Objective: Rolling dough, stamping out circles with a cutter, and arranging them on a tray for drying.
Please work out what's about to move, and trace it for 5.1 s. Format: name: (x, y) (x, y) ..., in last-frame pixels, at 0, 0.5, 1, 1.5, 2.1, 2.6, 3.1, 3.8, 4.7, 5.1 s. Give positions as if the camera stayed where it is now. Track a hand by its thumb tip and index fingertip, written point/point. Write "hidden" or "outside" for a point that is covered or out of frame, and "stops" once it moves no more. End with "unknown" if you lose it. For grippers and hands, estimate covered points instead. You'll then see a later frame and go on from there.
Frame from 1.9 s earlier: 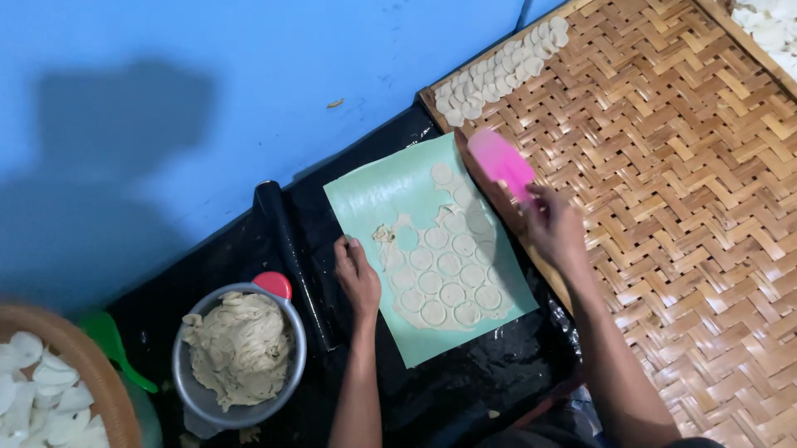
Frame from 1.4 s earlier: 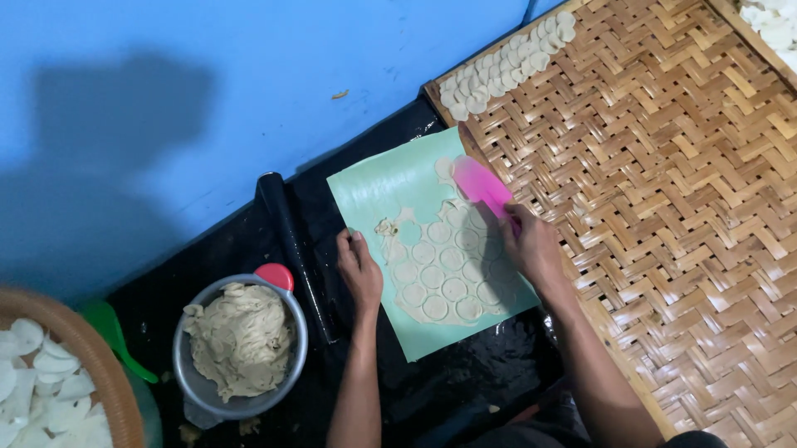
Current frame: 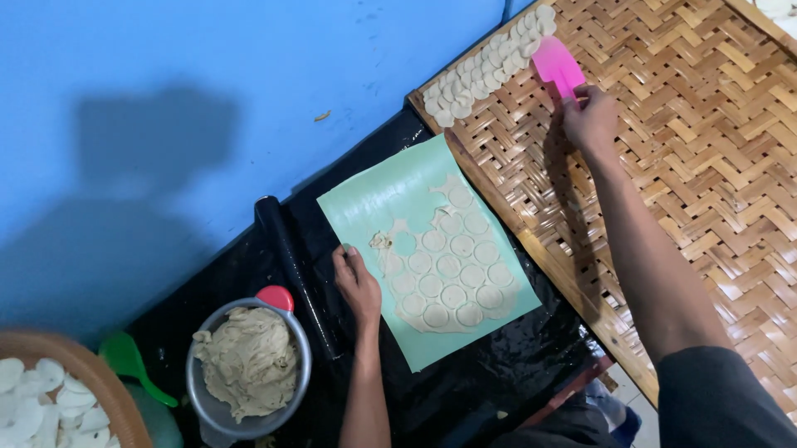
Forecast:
pink spatula: (559, 68) (566, 79) (504, 211) (493, 218) (479, 220) (559, 103) (576, 65) (523, 137) (511, 242) (501, 243)
round dough piece: (460, 197) (460, 197) (460, 197) (460, 197) (447, 205) (534, 82) (543, 50) stops
left hand: (353, 250)/(353, 247) (351, 251)/(353, 248) (352, 252)/(352, 248) (337, 269)/(345, 269) stops
right hand: (565, 100)/(575, 93) (580, 114)/(591, 102) (525, 247)/(530, 232) (515, 256)/(519, 237) (507, 253)/(511, 239) (572, 140)/(580, 133) (587, 94)/(591, 89) (549, 180)/(553, 163) (535, 279)/(541, 263) (530, 279)/(533, 264)

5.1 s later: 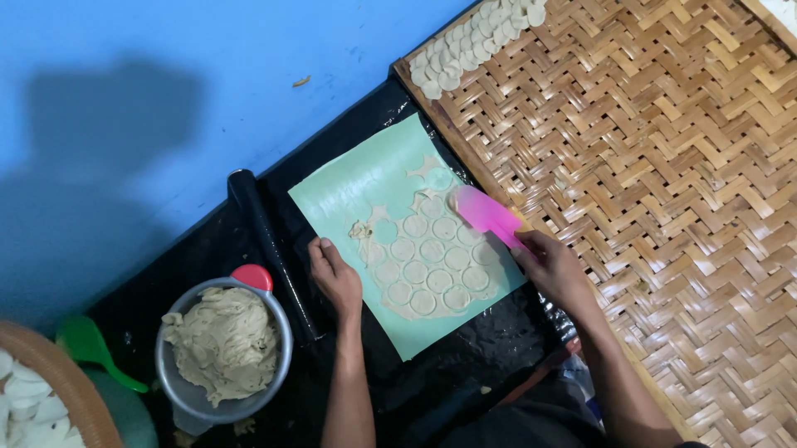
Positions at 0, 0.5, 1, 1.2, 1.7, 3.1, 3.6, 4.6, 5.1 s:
pink spatula: (487, 215) (537, 131) (577, 21) (576, 22) (528, 97) (490, 228) (586, 62) outside (498, 210)
green plastic sheet with stamped dough: (408, 234) (414, 242) (416, 237) (416, 235) (409, 226) (396, 221) (397, 225) (403, 221) (389, 210)
round dough piece: (456, 199) (508, 108) outside (544, 0) hidden hidden hidden hidden hidden
round dough piece: (470, 234) (470, 234) (470, 234) (470, 234) (470, 234) (452, 215) (560, 35) outside hidden
left hand: (325, 239)/(328, 238) (329, 242)/(333, 239) (336, 234)/(339, 232) (336, 231)/(340, 229) (327, 224)/(329, 219) (316, 221)/(319, 216) (318, 223)/(319, 215) (330, 231)/(318, 204) (325, 231)/(317, 216)
right hand: (515, 251)/(518, 236) (555, 170)/(556, 163) (583, 59)/(590, 56) (579, 54)/(588, 50) (552, 139)/(558, 122) (527, 266)/(521, 257) (592, 104)/(597, 98) (616, 22)/(624, 0) (533, 253)/(536, 233)

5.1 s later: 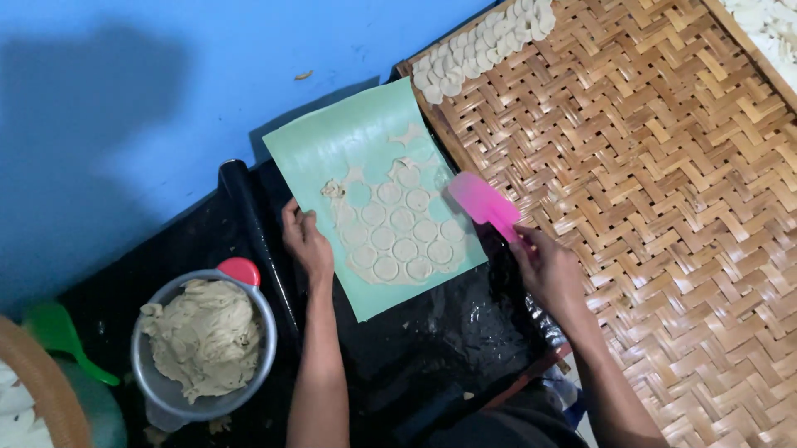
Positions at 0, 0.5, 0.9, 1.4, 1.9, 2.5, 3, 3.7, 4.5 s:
pink spatula: (486, 204) (492, 235) (488, 238) (490, 204) (584, 66) (590, 10) (473, 182) (492, 257) (484, 248)
round dough piece: (452, 230) (452, 230) (455, 230) (459, 186) (560, 38) outside hidden hidden hidden
right hand: (516, 247)/(520, 229) (524, 272)/(527, 255) (523, 269)/(521, 255) (525, 243)/(516, 238) (592, 106)/(592, 105) (597, 45)/(608, 34) (516, 220)/(511, 200) (534, 296)/(523, 271) (525, 280)/(515, 255)

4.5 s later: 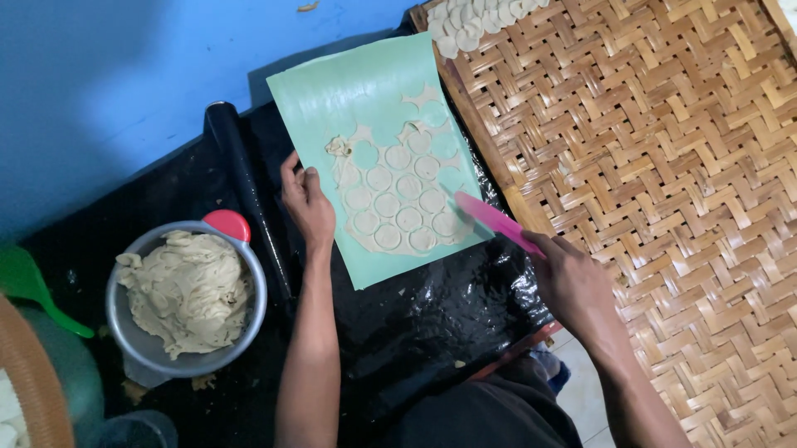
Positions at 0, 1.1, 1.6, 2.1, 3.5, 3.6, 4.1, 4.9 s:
pink spatula: (496, 223) (496, 221) (492, 224) (480, 230) (493, 69) (494, 68) (488, 142) (492, 191)
round dough piece: (445, 224) (445, 224) (445, 224) (440, 226) (458, 49) (460, 50) (457, 56) (457, 56)
right hand: (536, 258)/(527, 232) (535, 263)/(533, 235) (536, 260)/(530, 237) (524, 258)/(517, 242) (509, 107)/(512, 96) (512, 109)/(514, 90) (517, 192)/(518, 165) (525, 233)/(521, 211)

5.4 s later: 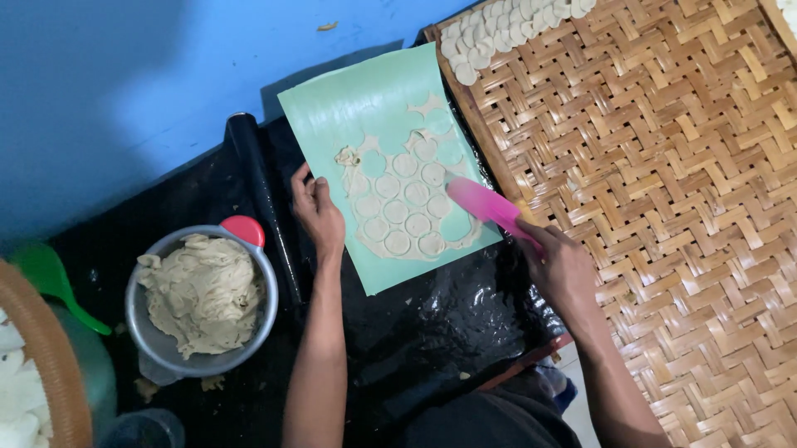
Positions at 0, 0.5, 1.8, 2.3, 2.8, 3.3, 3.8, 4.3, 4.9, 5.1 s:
pink spatula: (486, 205) (492, 211) (512, 91) (525, 99) (504, 196) (477, 215) (468, 207) (457, 203) (518, 119) (523, 83)
round dough piece: (438, 205) (438, 205) (480, 65) stops
round dough piece: (416, 193) (416, 193) (416, 193) (416, 193) (416, 193) (416, 193) (416, 193) (421, 194) (488, 94) (494, 57)
left hand: (321, 180)/(312, 163) (323, 182)/(314, 165) (324, 179)/(315, 163) (326, 175)/(317, 155) (335, 177)/(339, 165) (329, 188)/(328, 171) (331, 193)/(332, 178) stops
right hand: (521, 242)/(520, 222) (521, 249)/(525, 231) (526, 127)/(531, 116) (539, 150)/(543, 123) (524, 247)/(530, 225) (505, 258)/(509, 237) (496, 248)/(497, 227) (486, 241)/(488, 222) (530, 163)/(535, 151) (533, 124)/(539, 115)

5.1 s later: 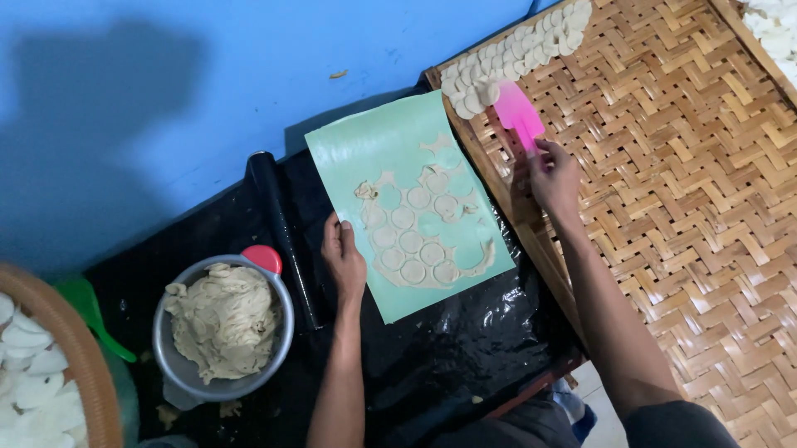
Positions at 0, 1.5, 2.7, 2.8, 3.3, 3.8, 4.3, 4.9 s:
pink spatula: (519, 115) (493, 224) (488, 215) (487, 208) (490, 216) (473, 222) (535, 132) (530, 98)
round dough piece: (446, 205) (446, 205) (446, 205) (446, 205) (446, 205) (438, 212) (507, 112) (499, 86)
right hand: (531, 152)/(537, 143) (520, 269)/(523, 248) (517, 254)/(516, 234) (516, 249)/(514, 228) (518, 255)/(518, 235) (508, 259)/(506, 244) (548, 174)/(551, 162) (551, 142)/(550, 124)

